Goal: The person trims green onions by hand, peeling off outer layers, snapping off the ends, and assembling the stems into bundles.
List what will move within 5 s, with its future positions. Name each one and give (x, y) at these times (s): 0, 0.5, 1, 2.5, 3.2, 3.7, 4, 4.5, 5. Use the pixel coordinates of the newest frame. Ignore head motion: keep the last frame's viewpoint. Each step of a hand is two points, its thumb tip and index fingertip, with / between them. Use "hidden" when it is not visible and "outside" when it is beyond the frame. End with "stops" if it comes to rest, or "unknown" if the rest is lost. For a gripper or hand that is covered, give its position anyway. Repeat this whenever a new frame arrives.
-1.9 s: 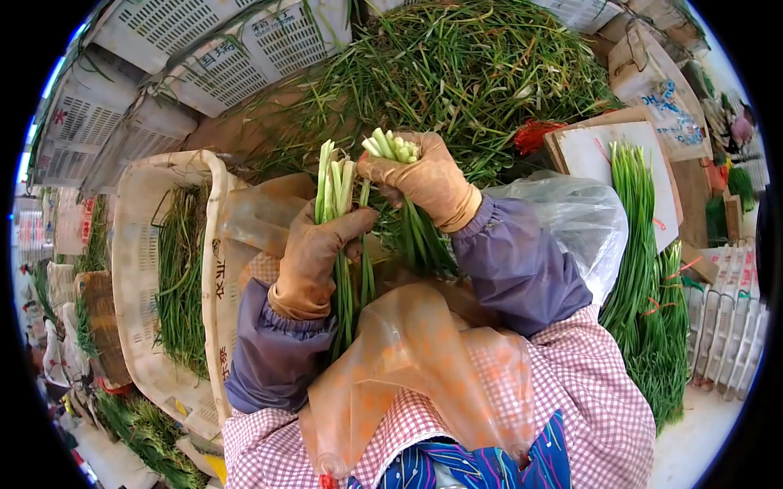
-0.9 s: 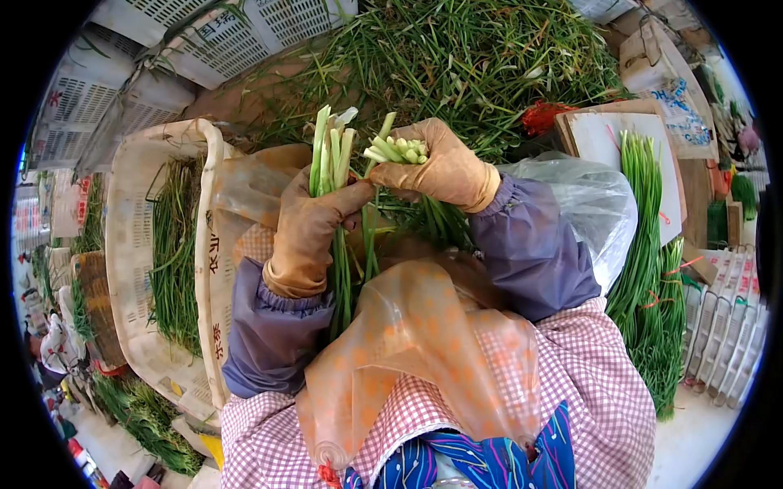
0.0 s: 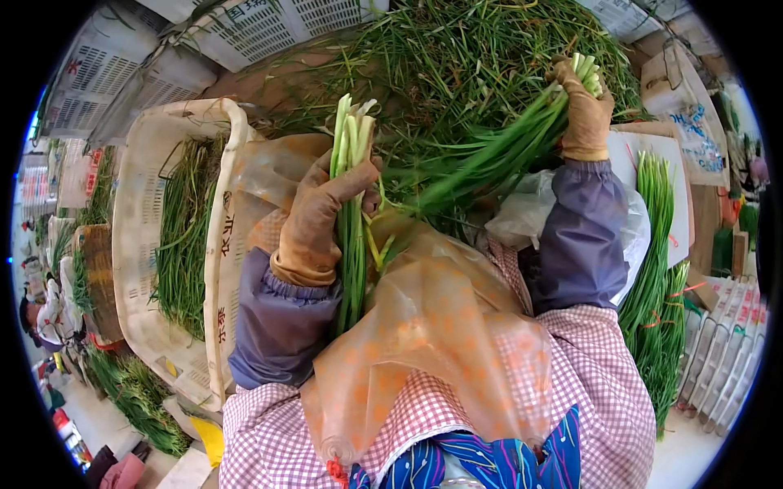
bundle of trimmed green onions: (520, 138) (442, 199) (445, 208) (455, 193) (460, 187) (434, 205) (481, 182) (473, 177) (458, 180)
left hand: (373, 170)/(370, 155) (370, 175)/(365, 150) (379, 185)/(366, 157) (378, 182)/(368, 164) (370, 183)/(362, 159) (375, 190)/(360, 169) (369, 186)/(362, 173) (370, 188)/(374, 176) (370, 177)/(368, 163)
right hand: (553, 65)/(555, 60) (387, 159)/(384, 148) (391, 175)/(394, 169) (421, 133)/(417, 120) (422, 128)/(423, 124) (388, 160)/(389, 151) (459, 114)/(451, 101) (458, 101)/(452, 96) (448, 106)/(443, 103)

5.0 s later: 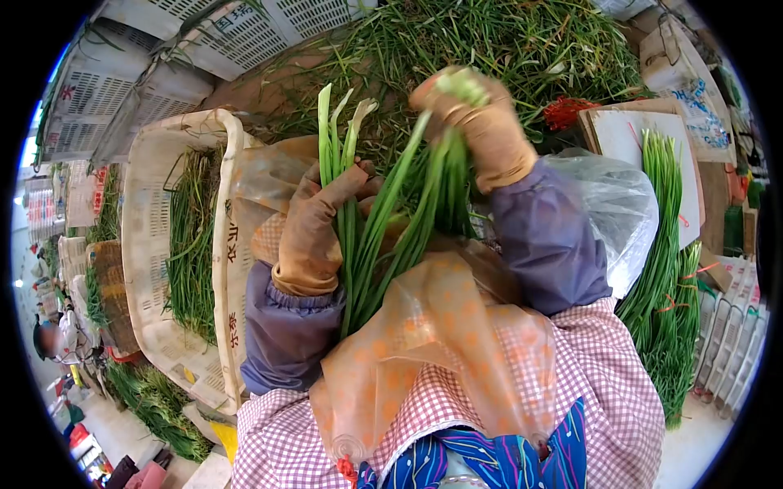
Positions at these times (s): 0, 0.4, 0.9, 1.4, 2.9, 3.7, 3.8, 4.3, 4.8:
bundle of trimmed green onions: (449, 171) (459, 174) (433, 197) (464, 174) (476, 158) (432, 171) (425, 171) (425, 174) (491, 141)
handful of untrimmed green onions: (344, 214) (346, 205) (347, 212) (334, 214) (328, 212) (351, 202) (359, 204) hidden hidden
left hand: (359, 176)/(358, 161) (358, 173)/(355, 160) (369, 179)/(355, 163) (359, 185)/(344, 169) (329, 169)/(335, 147) (340, 167)/(348, 159) (350, 168)/(357, 158) (376, 131)/(382, 118) (360, 109)/(366, 80)
right hand: (431, 97)/(427, 95) (409, 110)/(409, 103) (374, 154)/(378, 154) (437, 97)/(439, 96) (485, 54)/(486, 48) (387, 96)/(375, 95) (381, 94)/(368, 92) (432, 84)/(416, 76) (559, 43)/(544, 36)

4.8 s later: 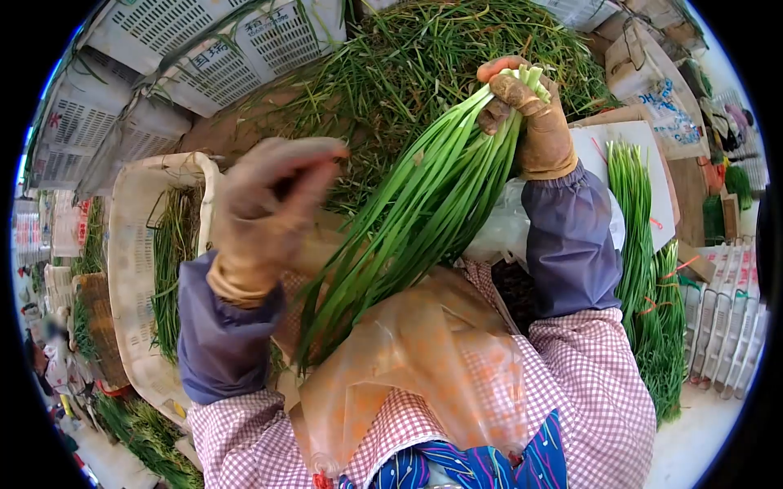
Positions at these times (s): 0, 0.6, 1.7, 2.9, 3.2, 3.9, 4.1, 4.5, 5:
bundle of trimmed green onions: (440, 183) (462, 175) (583, 158) (460, 179) (462, 195) (441, 130) (521, 136) (582, 177) (588, 163)
left hand: (318, 167)/(321, 140) (323, 176)/(330, 167) (462, 226)/(463, 203) (494, 171)/(488, 125) (471, 160)/(476, 128) (430, 88)/(417, 46) (512, 95)/(482, 55) (622, 159)/(605, 101) (601, 150)/(584, 112)
right hand: (502, 80)/(489, 75) (530, 75)/(518, 69) (716, 93)/(699, 74) (507, 12)/(488, 12) (418, 110)/(398, 54) (419, 150)/(459, 74) (499, 160)/(501, 128) (567, 236)/(554, 190) (641, 203)/(645, 190)

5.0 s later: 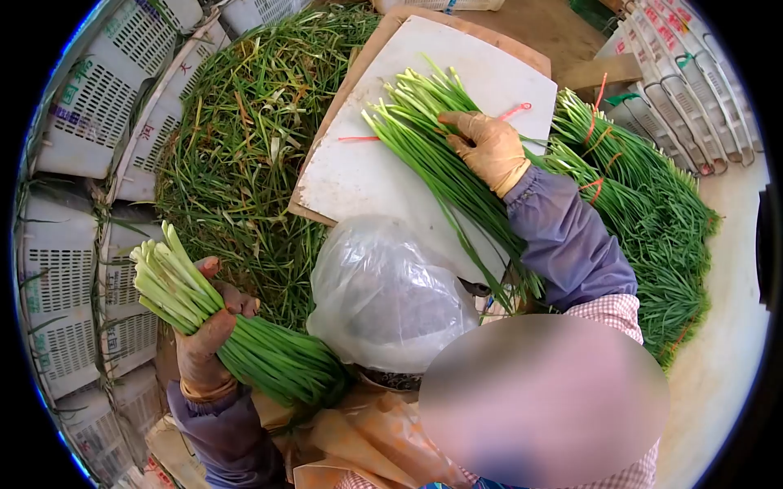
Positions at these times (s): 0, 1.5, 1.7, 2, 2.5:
bundle of trimmed green onions: (239, 336) (230, 402) (195, 429) (181, 396) (563, 150)
left hand: (225, 321)/(209, 259) (225, 409)/(197, 347) (189, 434)/(155, 378) (156, 382)/(136, 330) (307, 165)/(303, 141)
right hand: (453, 140)/(444, 120) (163, 96)/(122, 127) (188, 220)/(159, 170) (217, 422)/(150, 330) (532, 173)/(530, 96)

